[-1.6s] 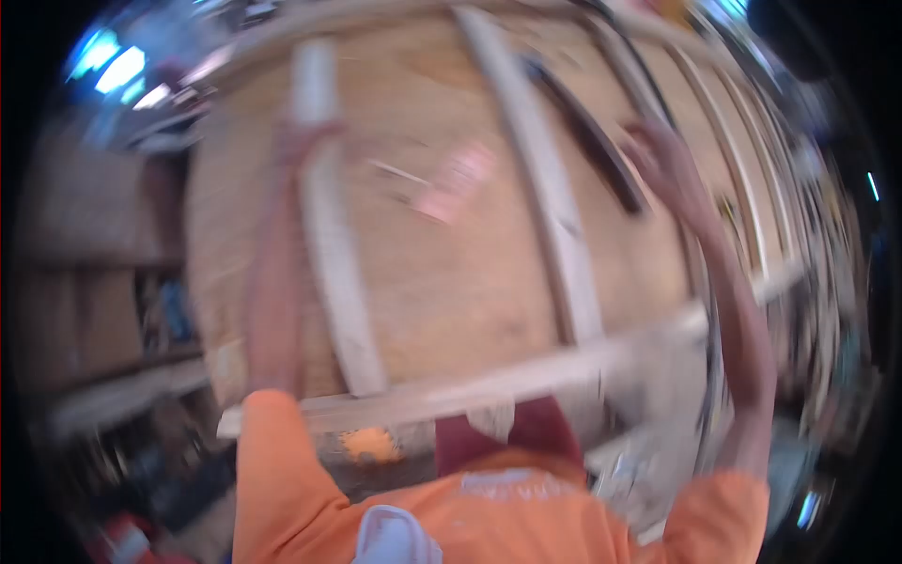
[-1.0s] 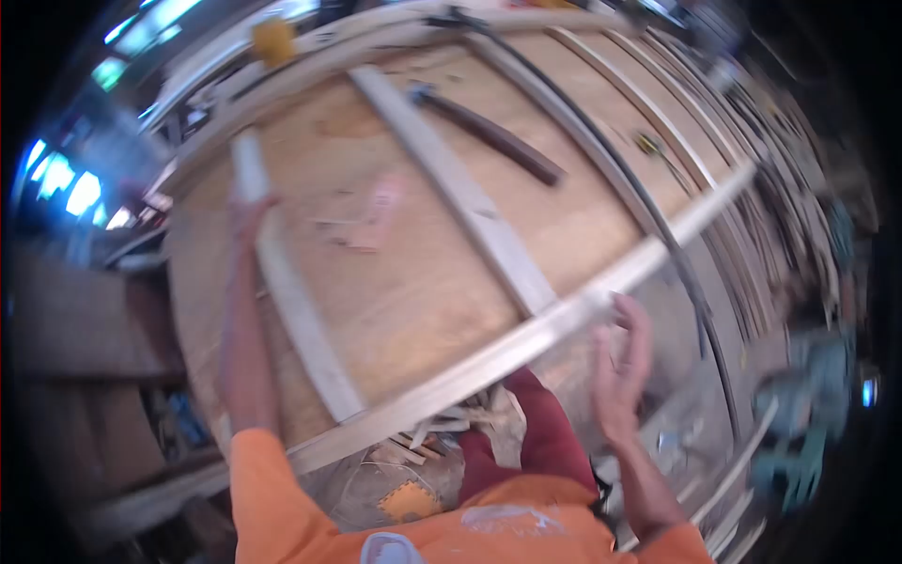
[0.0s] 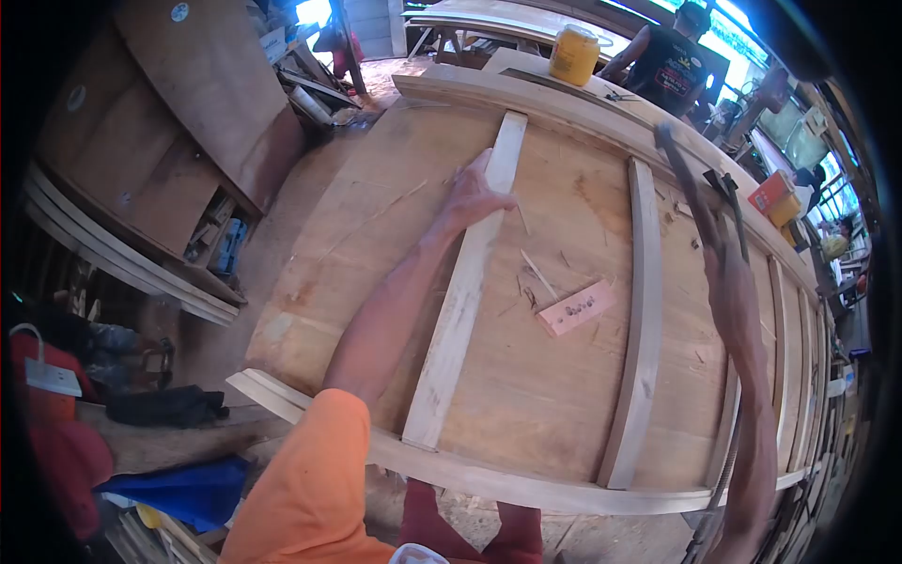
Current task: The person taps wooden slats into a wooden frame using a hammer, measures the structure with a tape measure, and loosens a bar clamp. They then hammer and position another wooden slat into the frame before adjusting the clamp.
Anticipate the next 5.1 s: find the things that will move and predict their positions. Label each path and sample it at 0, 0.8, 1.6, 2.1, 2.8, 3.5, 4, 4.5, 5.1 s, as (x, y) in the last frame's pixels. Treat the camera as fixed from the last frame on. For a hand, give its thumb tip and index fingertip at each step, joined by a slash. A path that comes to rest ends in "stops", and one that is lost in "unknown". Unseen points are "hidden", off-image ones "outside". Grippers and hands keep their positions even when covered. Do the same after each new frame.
claw hammer with dark wooden handle: (693, 197) (574, 145) (583, 150) (609, 178) (467, 546) (428, 553) (322, 550) (254, 467) (204, 369)
pale wooden slat: (467, 275) (463, 277) (464, 280) (492, 241) stops
left hand: (515, 202)/(494, 146) (510, 194)/(494, 147) (511, 195)/(486, 143) (527, 186)/(498, 152) outside (212, 528)/(219, 524) (146, 451)/(149, 451) (144, 325)/(147, 326) (196, 227)/(198, 236)
right hand: (710, 247)/(719, 249) (573, 157)/(588, 162) (579, 151)/(590, 166) (608, 178)/(590, 216) outside outside (298, 562)/(307, 562) (236, 497)/(242, 502) (190, 366)/(190, 373)

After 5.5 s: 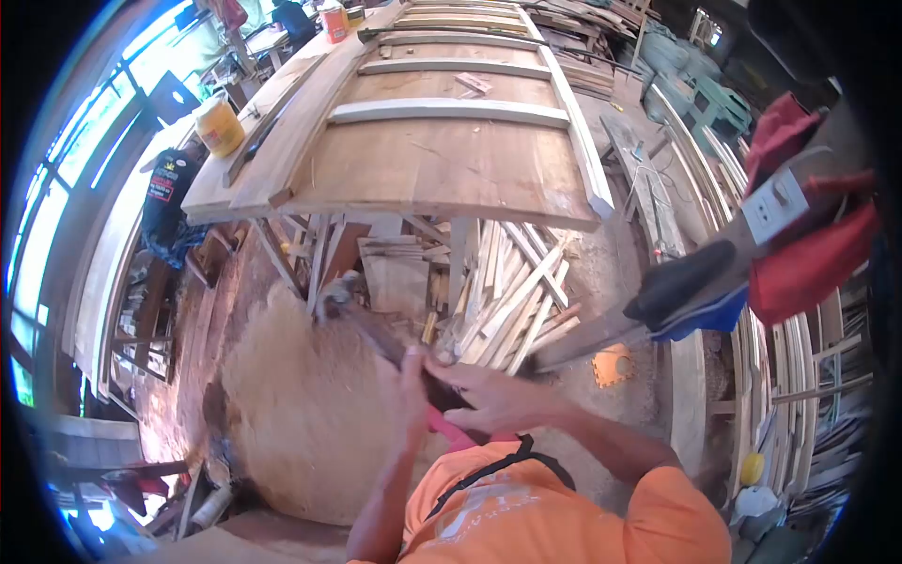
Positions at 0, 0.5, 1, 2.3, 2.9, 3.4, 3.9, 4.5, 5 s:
claw hammer with dark wooden handle: (388, 345) (201, 205) (245, 150) (230, 152) (191, 159) (205, 147) (257, 150) (244, 136) (328, 106)
left hand: (414, 347)/(408, 344) (209, 192)/(210, 206) (253, 129)/(254, 146) (231, 156)/(232, 152) (206, 158)/(203, 155) (213, 146)/(208, 142) (252, 146)/(251, 138) (253, 133)/(248, 130) (330, 106)/(337, 113)
right hand: (461, 400)/(442, 373) (567, 156)/(586, 139) unknown

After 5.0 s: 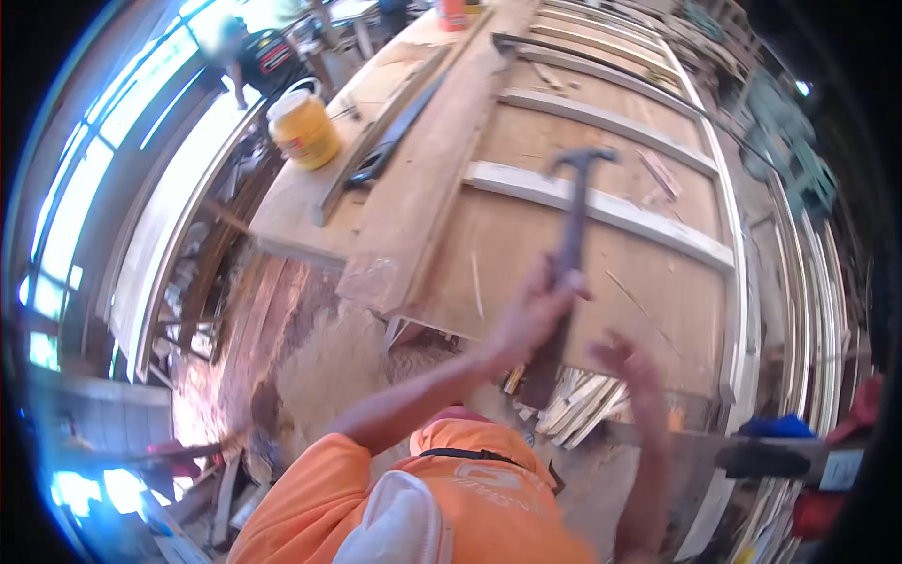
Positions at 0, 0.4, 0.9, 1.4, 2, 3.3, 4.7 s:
claw hammer with dark wooden handle: (567, 261) (615, 286) (590, 233) (517, 183) (567, 267) (771, 358) (764, 384)
left hand: (580, 276)/(576, 276) (479, 262)/(448, 217) (435, 248)/(411, 242) (434, 243)/(410, 243) (429, 252)/(408, 242) (437, 236)/(407, 240) (450, 242)/(422, 245)
right hand: (647, 353)/(630, 327) (586, 349)/(591, 333) (583, 292)/(582, 270) (521, 196)/(525, 201) (558, 285)/(559, 289) (783, 357)/(769, 373) (762, 388)/(753, 398)

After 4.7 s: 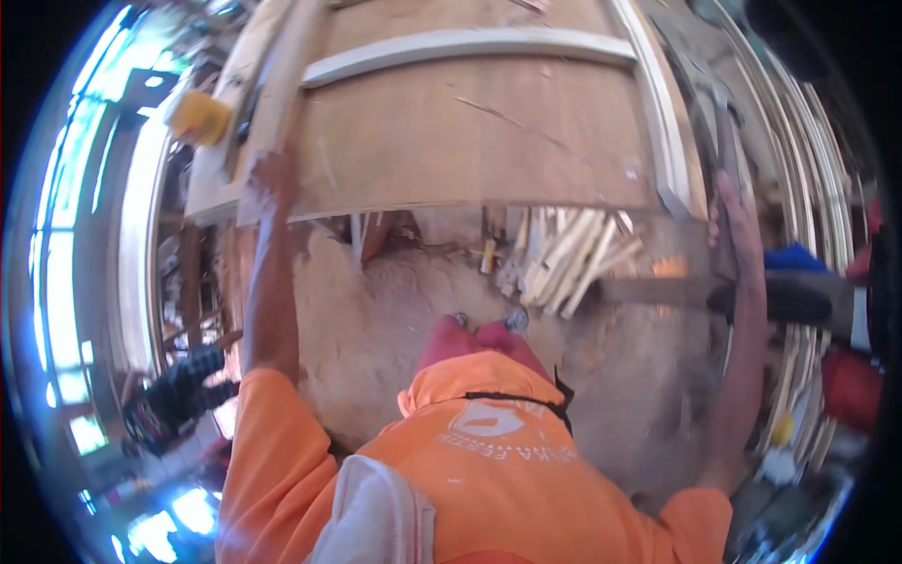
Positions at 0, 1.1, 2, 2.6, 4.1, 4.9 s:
claw hammer with dark wooden handle: (727, 183) (448, 149) stops
left hand: (292, 139)/(280, 154) (380, 268)/(340, 280) (728, 330)/(717, 315) (737, 306)/(729, 307) (743, 180)/(744, 187) unknown
right hand: (718, 182)/(712, 199) (738, 425)/(739, 418) (802, 298)/(797, 295) (790, 168)/(782, 170) (760, 46)/(749, 47) unknown

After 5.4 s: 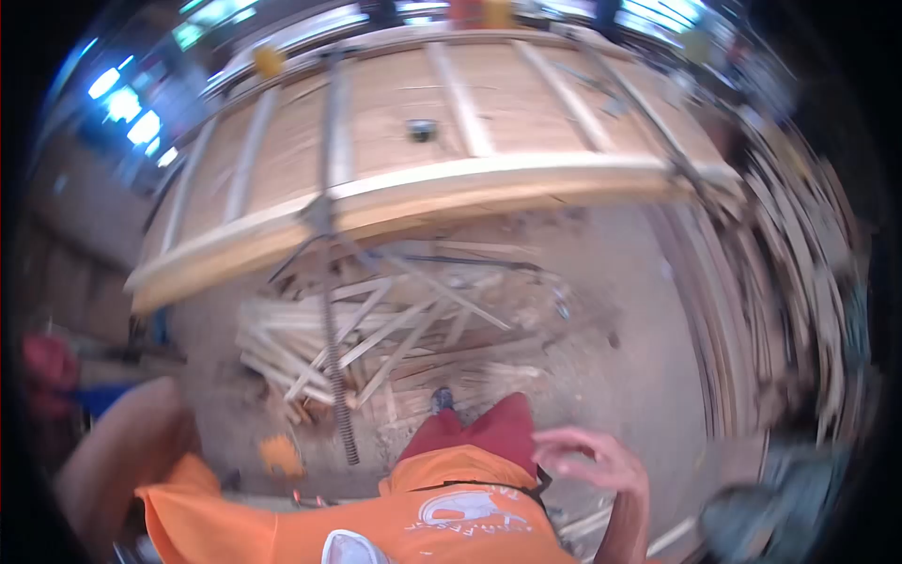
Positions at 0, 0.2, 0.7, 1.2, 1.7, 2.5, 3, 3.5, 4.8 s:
long metal bar clamp: (645, 120) (645, 120) (645, 120) (645, 120) (645, 134) (663, 153) (651, 127) (644, 111) (642, 125)

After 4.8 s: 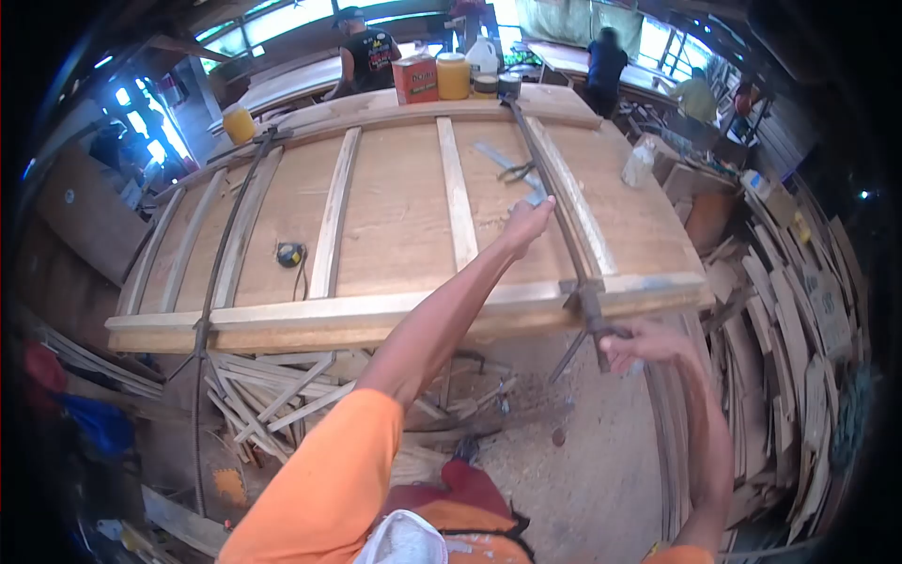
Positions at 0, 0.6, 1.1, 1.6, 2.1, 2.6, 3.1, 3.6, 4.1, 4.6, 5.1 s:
long metal bar clamp: (561, 226) (557, 215) (555, 235) (554, 230) (551, 218) (546, 218) (548, 217) (538, 205) (263, 332) (114, 427) (106, 383)
left hand: (552, 196)/(550, 210) (544, 174)/(552, 187) (539, 179)/(546, 192) (539, 180)/(545, 195) (542, 179)/(546, 186) (537, 180)/(541, 187) (539, 168)/(543, 181) (523, 152)/(541, 173) (152, 251)/(188, 264) (59, 380)/(72, 381) (80, 341)/(90, 349)
right hand: (604, 335)/(602, 346) (593, 324)/(605, 331) (604, 335)/(608, 342) (665, 351)/(645, 350) (600, 346)/(598, 361) (623, 337)/(597, 344) (565, 335)/(559, 338) (537, 420)/(529, 406) (318, 551)/(324, 524) outside/(165, 557) (136, 524)/(146, 514)

